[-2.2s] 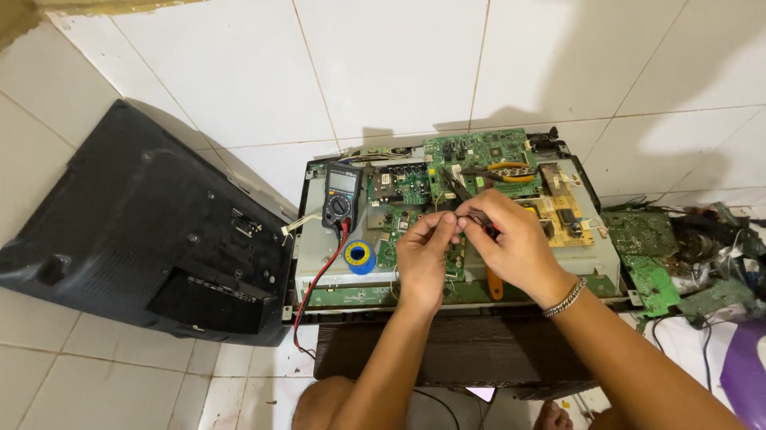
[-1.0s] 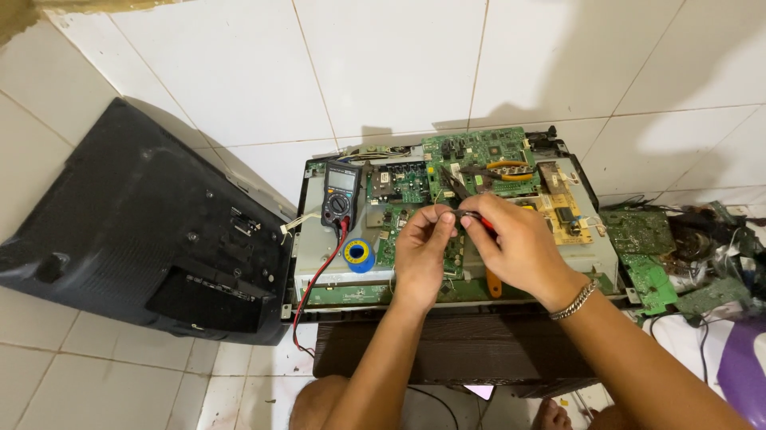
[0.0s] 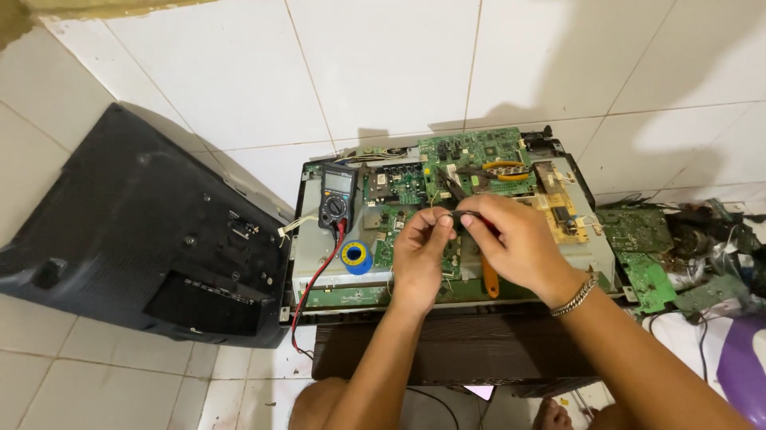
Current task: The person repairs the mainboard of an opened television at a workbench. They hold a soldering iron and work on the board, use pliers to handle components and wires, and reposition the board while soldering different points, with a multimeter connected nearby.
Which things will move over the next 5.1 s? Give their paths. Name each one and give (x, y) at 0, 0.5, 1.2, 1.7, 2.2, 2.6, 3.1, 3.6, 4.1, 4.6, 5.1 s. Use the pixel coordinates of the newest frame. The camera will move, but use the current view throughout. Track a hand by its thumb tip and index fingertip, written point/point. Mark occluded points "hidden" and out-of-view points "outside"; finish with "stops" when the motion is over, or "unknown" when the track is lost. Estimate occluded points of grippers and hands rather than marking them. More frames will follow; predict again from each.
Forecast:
red utility knife: (487, 223) (486, 225) (490, 225) (495, 229) (491, 233) (488, 233) (507, 233) (527, 233) (521, 235) (538, 220) (530, 187)
short thin wire: (452, 217) (453, 218) (462, 225) (459, 226) (458, 227) (451, 226) (456, 224) (454, 231) (454, 228) (435, 225) (413, 223)
left hand: (448, 218)/(453, 217) (451, 219)/(456, 219) (460, 225)/(464, 222) (456, 227)/(459, 219) (457, 228)/(461, 224) (448, 224)/(453, 221) (451, 225)/(455, 225) (451, 231)/(455, 230) (450, 229)/(453, 229) (436, 225)/(442, 223) (412, 225)/(416, 222)
right hand: (468, 217)/(457, 212) (469, 216)/(458, 210) (470, 228)/(462, 221) (466, 228)/(464, 218) (469, 231)/(460, 222) (465, 228)/(458, 211) (471, 221)/(460, 218) (479, 213)/(465, 210) (469, 223)/(458, 223) (546, 164)/(549, 153) (589, 172)/(602, 173)

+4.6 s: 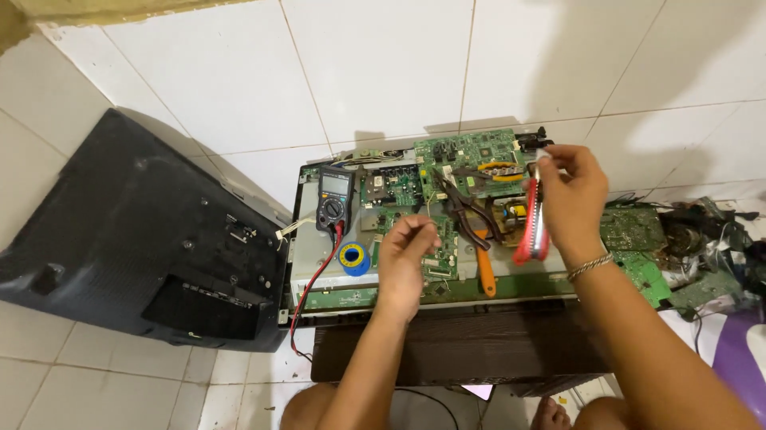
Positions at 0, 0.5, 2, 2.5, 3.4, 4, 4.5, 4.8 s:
red utility knife: (533, 220) (524, 186) (500, 202) stops
short thin wire: (431, 226) (409, 224) (445, 237) (449, 239) (449, 241) (444, 238) stops
left hand: (431, 226)/(438, 224) (407, 226)/(411, 223) (437, 238)/(439, 234) (445, 242)/(448, 236) (444, 243)/(448, 238) (439, 240)/(444, 236) stops
right hand: (540, 164)/(543, 152) (583, 171)/(596, 172) (459, 230)/(452, 226) (456, 234)/(450, 233) (455, 239)/(452, 234) (449, 236)/(446, 232) stops

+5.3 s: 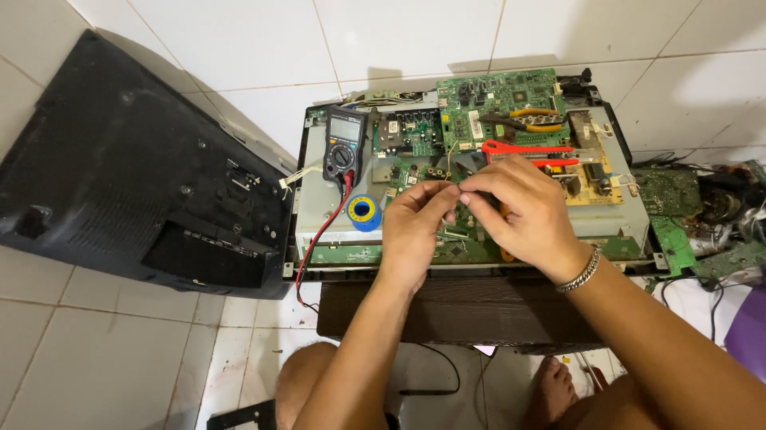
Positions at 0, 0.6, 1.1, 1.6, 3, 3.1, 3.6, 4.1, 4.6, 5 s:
short thin wire: (460, 191) (441, 185) (445, 234) (457, 207) (461, 213) (461, 214) (439, 221) (440, 226) stops
left hand: (456, 190)/(460, 188) (438, 191)/(442, 187) (425, 247)/(424, 213) (452, 216)/(452, 206) (456, 216)/(461, 215) (455, 216)/(460, 214) (425, 241)/(419, 212) stops
right hand: (470, 189)/(463, 187) (487, 182)/(484, 175) (521, 185)/(524, 177) (460, 208)/(461, 197) (466, 211)/(464, 207) (466, 211)/(464, 208) (450, 203)/(450, 199) (447, 205)/(447, 206) stops

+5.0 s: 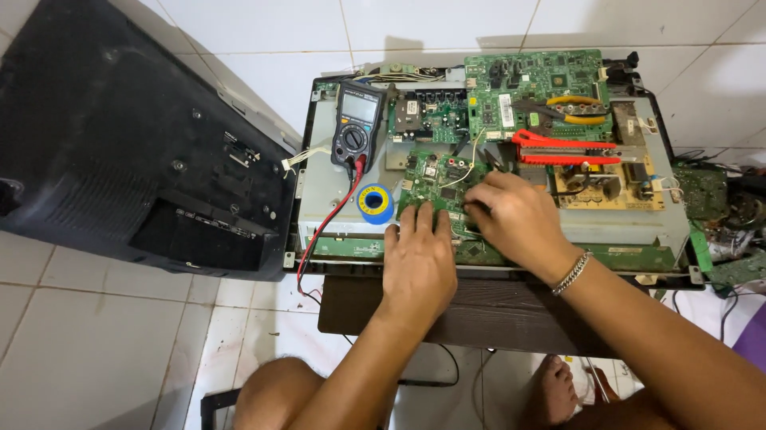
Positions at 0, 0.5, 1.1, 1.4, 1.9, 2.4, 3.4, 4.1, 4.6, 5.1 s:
orange soldering iron: hidden hidden (692, 328) (692, 328) (643, 316) (632, 292) (584, 197) stops
left hand: (445, 248)/(442, 212) (449, 250)/(444, 213) (459, 261)/(453, 219) (472, 252)/(469, 204) (458, 258)/(456, 216) (463, 256)/(457, 213) (454, 254)/(454, 206) stops
right hand: (472, 209)/(473, 206) (471, 206)/(474, 205) (655, 157)/(662, 148) outside (660, 306)/(641, 304) (541, 375)/(556, 359) (583, 193)/(573, 190) (575, 193)/(568, 189) stops

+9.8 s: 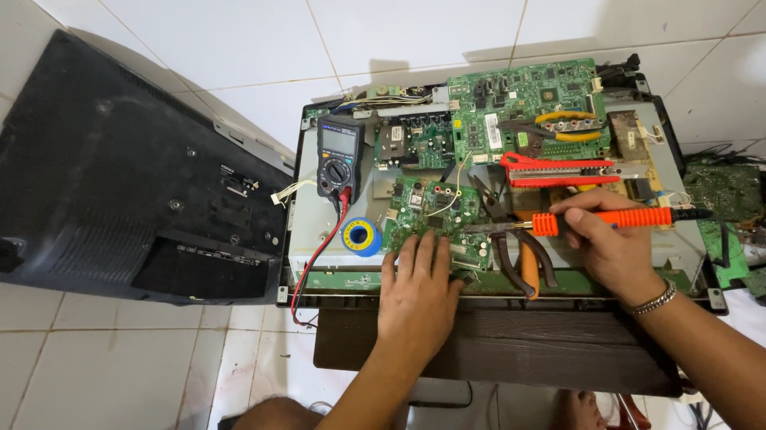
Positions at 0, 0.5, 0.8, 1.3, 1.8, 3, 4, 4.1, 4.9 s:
left hand: (458, 281)/(442, 237) (453, 276)/(441, 233) (448, 269)/(444, 231) (446, 269)/(445, 232) (447, 270)/(448, 233) (441, 276)/(446, 237) stops

